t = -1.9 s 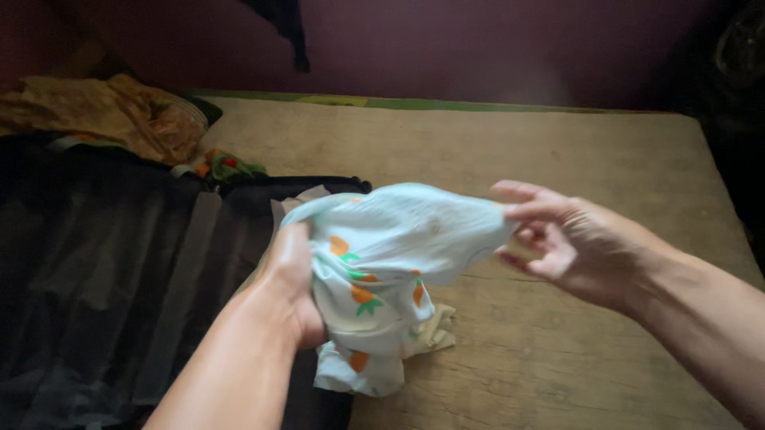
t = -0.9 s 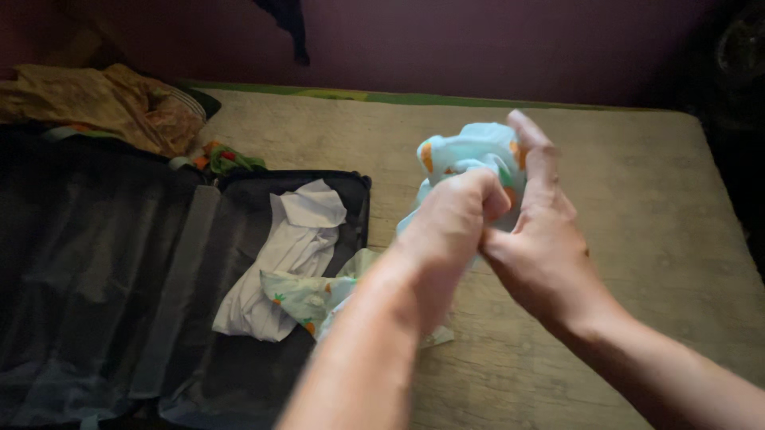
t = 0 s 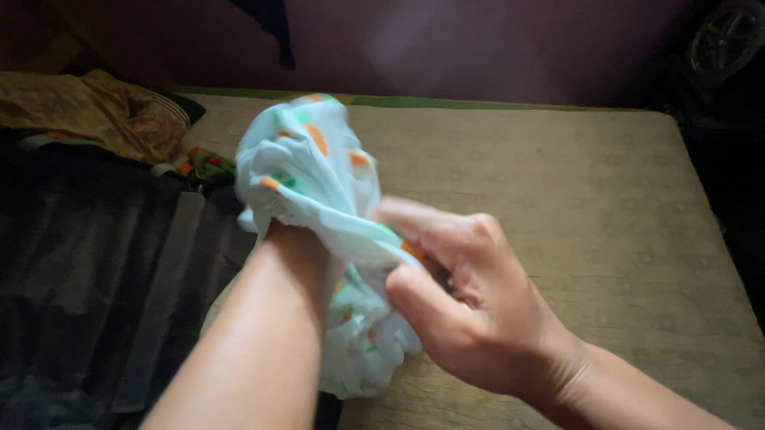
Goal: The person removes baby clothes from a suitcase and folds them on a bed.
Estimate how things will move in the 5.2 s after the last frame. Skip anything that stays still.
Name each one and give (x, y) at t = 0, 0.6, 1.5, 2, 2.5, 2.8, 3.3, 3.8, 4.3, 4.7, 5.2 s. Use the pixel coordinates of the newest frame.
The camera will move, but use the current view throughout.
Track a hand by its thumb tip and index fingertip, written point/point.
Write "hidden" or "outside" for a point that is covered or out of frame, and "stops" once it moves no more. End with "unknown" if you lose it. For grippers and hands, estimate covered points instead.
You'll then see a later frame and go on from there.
light blue carrot-print shirt: (323, 215) (388, 205) (357, 235) (374, 270) (399, 291) (423, 294) (448, 299) (452, 293) (418, 278) (395, 283) (386, 272)
left hand: (313, 96)/(345, 96) (319, 101)/(344, 106) (339, 136)/(352, 141) (329, 192)/(342, 195) (465, 228)/(415, 216) (454, 208)/(436, 250) (447, 227)/(450, 252) (460, 262)/(434, 273) (409, 181)/(406, 213) (350, 230)/(353, 193) (481, 183)/(480, 130)
right hand: (397, 278)/(363, 271) (476, 197)/(447, 191) (566, 195)/(546, 197) (600, 222)/(582, 226) (517, 209)/(462, 214) (504, 234)/(495, 241) (502, 242)/(493, 256) (526, 232)/(512, 231) (568, 229)/(556, 231) (594, 215)/(615, 217) (484, 265)/(469, 274)

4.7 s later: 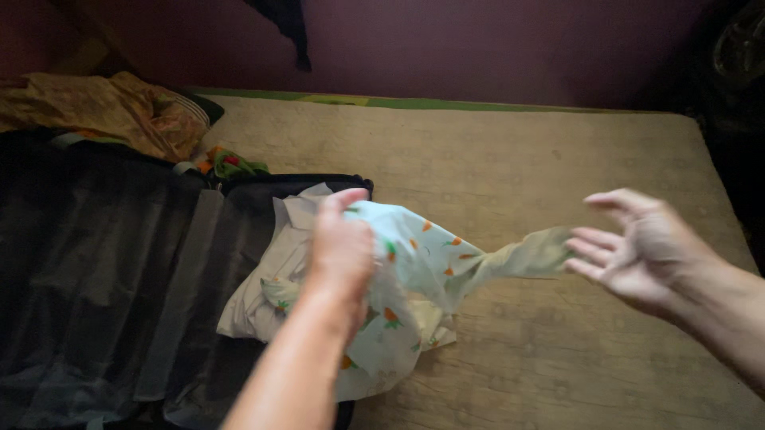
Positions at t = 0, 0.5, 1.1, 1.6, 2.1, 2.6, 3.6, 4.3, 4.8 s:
light blue carrot-print shirt: (400, 281) (391, 270) (456, 310) (432, 285) (434, 318) (445, 346) (236, 248) (145, 239) (164, 242)
dark hard-shell suitcase: (179, 293) (179, 293) (179, 293) (179, 293) (179, 293) (179, 293) (179, 293) (179, 293) (152, 225)
left hand: (356, 229)/(358, 195) (481, 180)/(479, 130) (359, 212)/(348, 220) (230, 201)/(247, 215) (280, 250)/(278, 265) (385, 308)/(386, 316) (168, 280)/(192, 275) (18, 281)/(18, 291) (4, 298)/(13, 291)
right hand: (594, 211)/(616, 213) (487, 262)/(473, 271) (562, 283)/(563, 254) (601, 281)/(578, 277) (559, 268)/(559, 282) (505, 279)/(481, 300) (224, 223)/(218, 229) (144, 229)/(144, 223) (171, 231)/(173, 227)

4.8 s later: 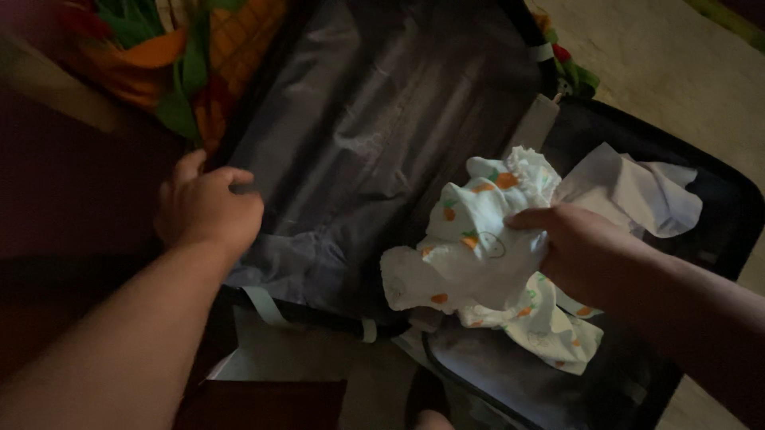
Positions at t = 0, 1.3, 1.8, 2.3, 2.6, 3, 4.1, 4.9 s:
light blue carrot-print shirt: (490, 257) (485, 265) (553, 279) outside outside outside (627, 387) (645, 392)
dark hard-shell suitcase: (460, 197) (443, 210) (497, 233) (681, 356) (674, 318) (615, 291) (670, 335) (670, 335)
left hand: (248, 207)/(247, 186) (259, 156)/(239, 83) (406, 149)/(316, 78) outside/(747, 270) outside/(732, 337) (723, 421)/(693, 352) (533, 284)/(512, 271) (628, 355)/(621, 352)
right hand: (524, 264)/(504, 234) (518, 270)/(498, 245) (631, 270)/(620, 263) outside outside outside outside outside

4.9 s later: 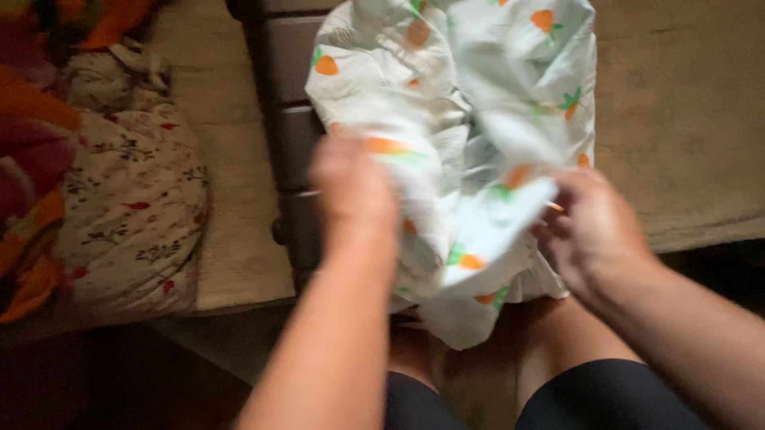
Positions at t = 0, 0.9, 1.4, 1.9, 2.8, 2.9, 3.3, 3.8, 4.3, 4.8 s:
light blue carrot-print shirt: (454, 155) (426, 163) (468, 185) (429, 202) (436, 204) (432, 202) (437, 215) (401, 159) (414, 176) (386, 173)
left hand: (398, 138)/(407, 136) (284, 124)/(283, 97) (382, 148)/(369, 142) (251, 143)/(200, 130) (290, 182)/(273, 186) (295, 161)/(278, 171) (389, 147)/(389, 121) (218, 114)/(224, 102) (370, 244)/(358, 209) (194, 156)/(157, 145)
right hand: (556, 182)/(545, 172) (507, 184)/(501, 161) (510, 182)/(524, 159) (608, 149)/(624, 132) (548, 161)/(584, 140) (549, 158)/(572, 139) (471, 95)/(452, 127) outside/(538, 12) (490, 170)/(504, 161) (493, 138)/(502, 132)

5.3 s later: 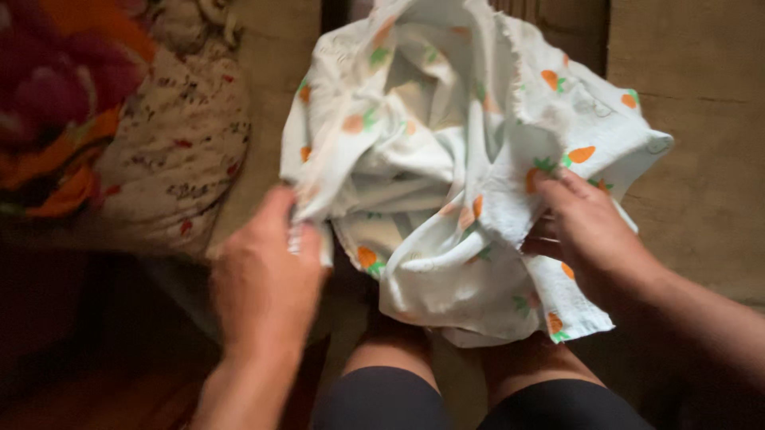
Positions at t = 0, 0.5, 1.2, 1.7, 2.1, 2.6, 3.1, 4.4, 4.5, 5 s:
light blue carrot-print shirt: (454, 167) (463, 168) (464, 187) (444, 169) (465, 193) (574, 146) outside outside outside outside
left hand: (306, 227)/(297, 204) (420, 172)/(426, 174) (292, 194)/(315, 186) (198, 48)/(214, 48) (311, 155)/(288, 138) (224, 28)/outside outside/(676, 24) unknown
right hand: (539, 177)/(521, 188) (534, 169)/(511, 178) (594, 177)/(567, 168) (686, 96)/(662, 90) (608, 139)/(627, 151) outside outside outside outside outside

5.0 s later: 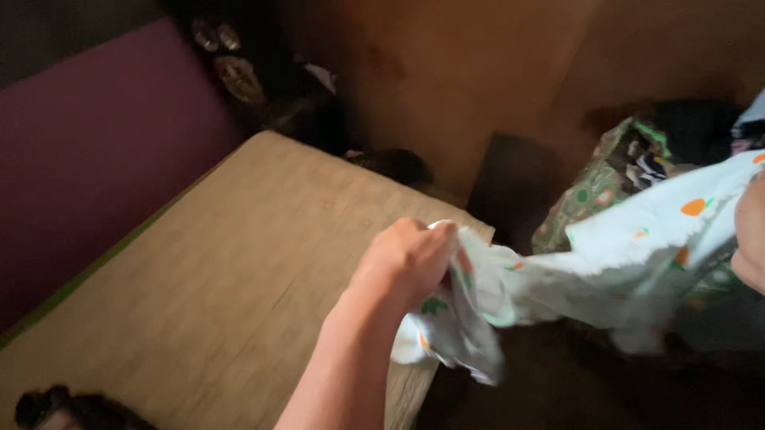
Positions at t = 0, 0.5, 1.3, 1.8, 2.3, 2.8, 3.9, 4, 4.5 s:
light blue carrot-print shirt: (574, 281) (337, 394) outside outside outside outside outside outside outside
left hand: (443, 234)/(448, 265) outside outside outside outside outside outside outside outside
right hand: (735, 173)/(711, 187) (450, 189)/(442, 202) (171, 411)/(196, 387) outside outside outside outside outside outside

